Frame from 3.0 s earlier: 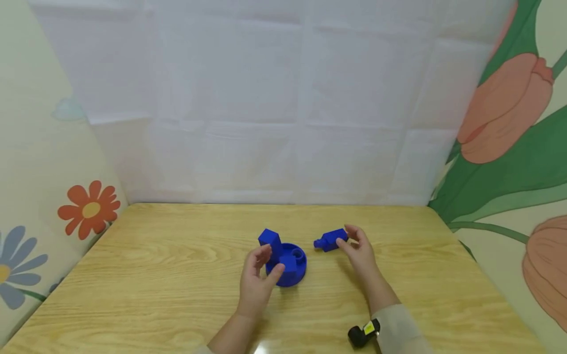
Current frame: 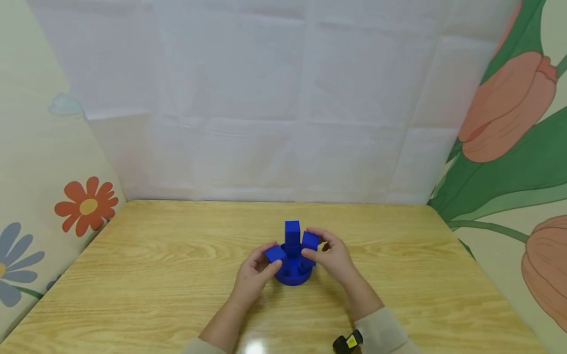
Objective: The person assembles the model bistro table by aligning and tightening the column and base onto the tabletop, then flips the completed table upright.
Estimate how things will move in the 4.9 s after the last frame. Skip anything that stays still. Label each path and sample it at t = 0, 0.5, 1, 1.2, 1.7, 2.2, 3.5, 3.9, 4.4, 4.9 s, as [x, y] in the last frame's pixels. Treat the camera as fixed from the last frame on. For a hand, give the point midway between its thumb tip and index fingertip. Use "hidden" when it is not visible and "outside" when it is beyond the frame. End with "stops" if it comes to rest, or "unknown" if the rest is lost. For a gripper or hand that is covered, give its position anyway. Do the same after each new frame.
right hand: [287, 239] [281, 242] [279, 242] [283, 240] [283, 239] [294, 236] [303, 242] [299, 246] [292, 250] [293, 253]

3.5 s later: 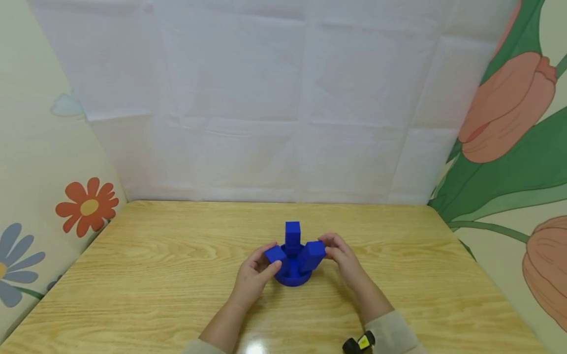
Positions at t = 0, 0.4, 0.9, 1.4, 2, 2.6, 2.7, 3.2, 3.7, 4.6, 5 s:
right hand: [304, 242] [300, 247] [293, 251] [294, 253] [282, 247] [285, 244] [284, 243] [284, 242] [290, 240] [295, 243] [297, 248]

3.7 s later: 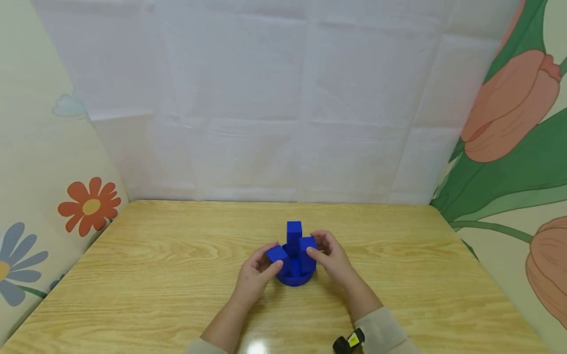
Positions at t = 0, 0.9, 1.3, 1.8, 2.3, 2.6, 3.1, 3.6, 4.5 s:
blue round model tabletop with attached legs: [294, 265] [294, 264] [294, 265] [294, 264] [294, 265] [295, 265] [294, 265] [294, 265] [285, 248]
right hand: [291, 239] [296, 243] [298, 248] [294, 248] [292, 248] [293, 249] [291, 256] [291, 261] [295, 256]

